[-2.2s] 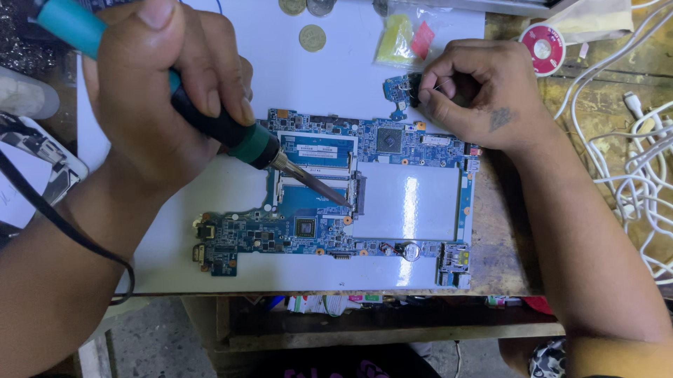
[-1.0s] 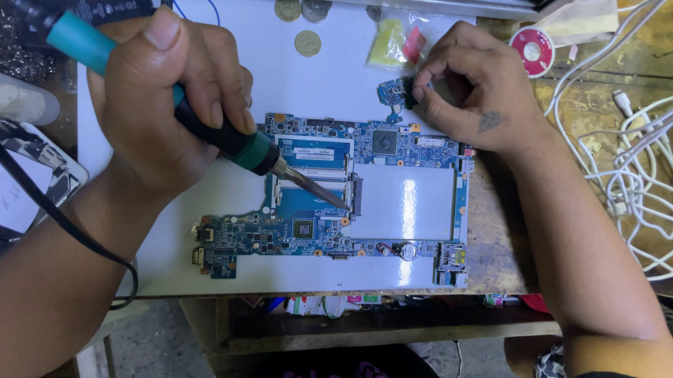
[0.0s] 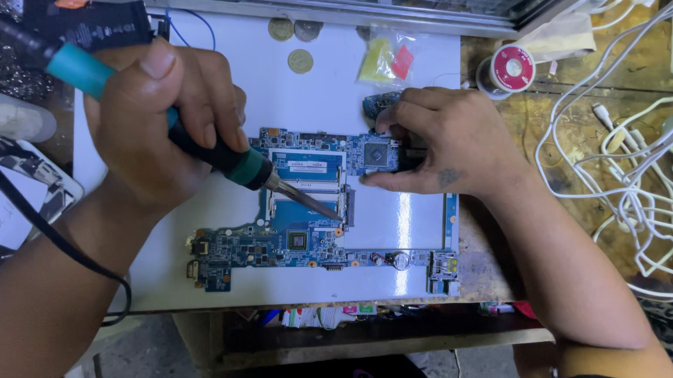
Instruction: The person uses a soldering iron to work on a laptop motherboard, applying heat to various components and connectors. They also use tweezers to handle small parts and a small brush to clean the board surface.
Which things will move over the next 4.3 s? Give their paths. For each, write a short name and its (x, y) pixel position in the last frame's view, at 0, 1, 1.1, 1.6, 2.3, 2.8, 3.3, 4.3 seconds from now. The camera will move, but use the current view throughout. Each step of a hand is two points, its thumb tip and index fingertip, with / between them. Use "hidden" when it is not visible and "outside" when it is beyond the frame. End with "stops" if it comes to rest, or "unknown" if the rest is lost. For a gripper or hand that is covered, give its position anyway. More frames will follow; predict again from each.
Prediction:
right hand: (373, 181)/(390, 126) (394, 121)/(416, 102) (396, 123)/(419, 99) (396, 125)/(416, 100) (400, 124)/(418, 107) stops

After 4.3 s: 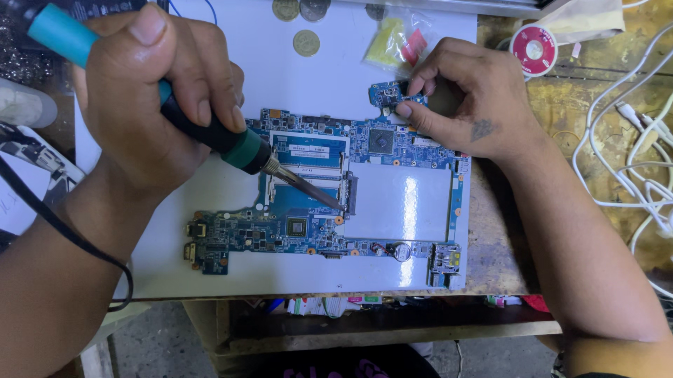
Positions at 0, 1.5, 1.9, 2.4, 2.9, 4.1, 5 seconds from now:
teal and black soldering iron: (213, 135) (208, 127) (204, 116) (204, 104) (194, 89) (202, 108) (203, 115)
left hand: (147, 32)/(182, 124) (140, 22)/(182, 115) (137, 21)/(173, 100) outside/(179, 82) outside/(167, 68) outside/(177, 94) (117, 1)/(174, 102)
right hand: (403, 109)/(424, 92) (404, 108)/(422, 93) (403, 110)/(421, 93) (407, 106)/(422, 90) (413, 103)/(425, 95) (411, 104)/(433, 103) (410, 106)/(434, 102)

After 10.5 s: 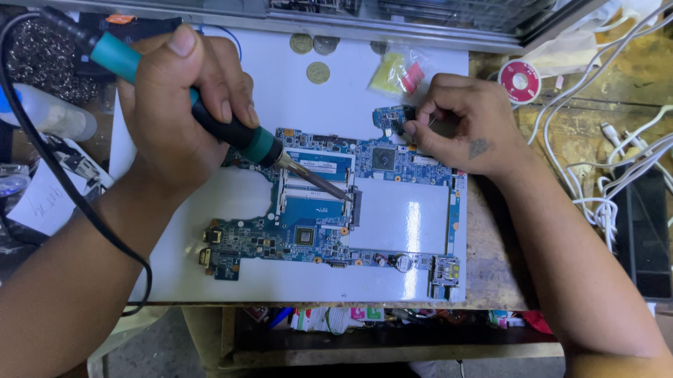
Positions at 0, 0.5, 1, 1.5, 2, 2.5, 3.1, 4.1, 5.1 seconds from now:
left hand: (178, 39)/(206, 124) (176, 46)/(205, 123) (174, 46)/(205, 123) (172, 48)/(203, 126) (170, 45)/(198, 126) (170, 55)/(203, 134) (153, 40)/(193, 129) (169, 55)/(204, 129) (176, 51)/(207, 131)

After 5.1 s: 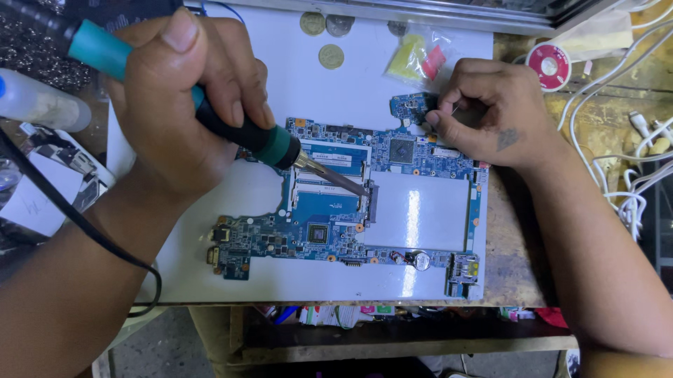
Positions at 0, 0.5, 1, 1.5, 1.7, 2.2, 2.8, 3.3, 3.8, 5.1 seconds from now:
left hand: (177, 29)/(213, 124) (176, 28)/(210, 123) (177, 34)/(212, 124) (170, 26)/(207, 122) (171, 29)/(208, 122) (169, 27)/(204, 122) (175, 35)/(208, 118) (172, 29)/(207, 115) (175, 36)/(210, 115) (197, 44)/(217, 136)

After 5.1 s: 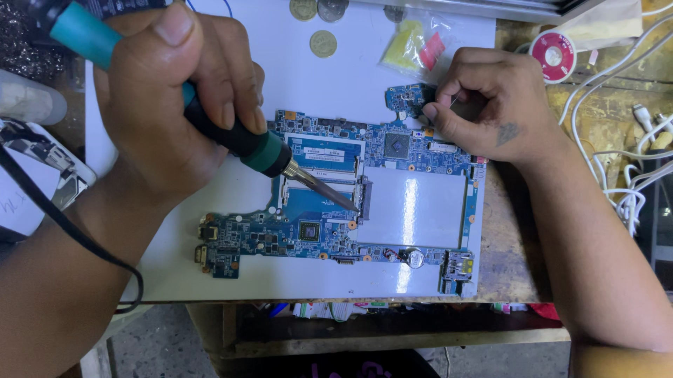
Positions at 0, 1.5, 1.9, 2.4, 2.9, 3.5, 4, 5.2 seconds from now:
teal and black soldering iron: (236, 136) (237, 134) (240, 135) (171, 89) (209, 124) (231, 143) stops
left hand: (168, 26)/(199, 128) (178, 29)/(204, 123) (176, 24)/(205, 126) outside/(127, 79) (91, 4)/(170, 123) (150, 57)/(193, 146) (182, 63)/(202, 133) (164, 52)/(197, 141)

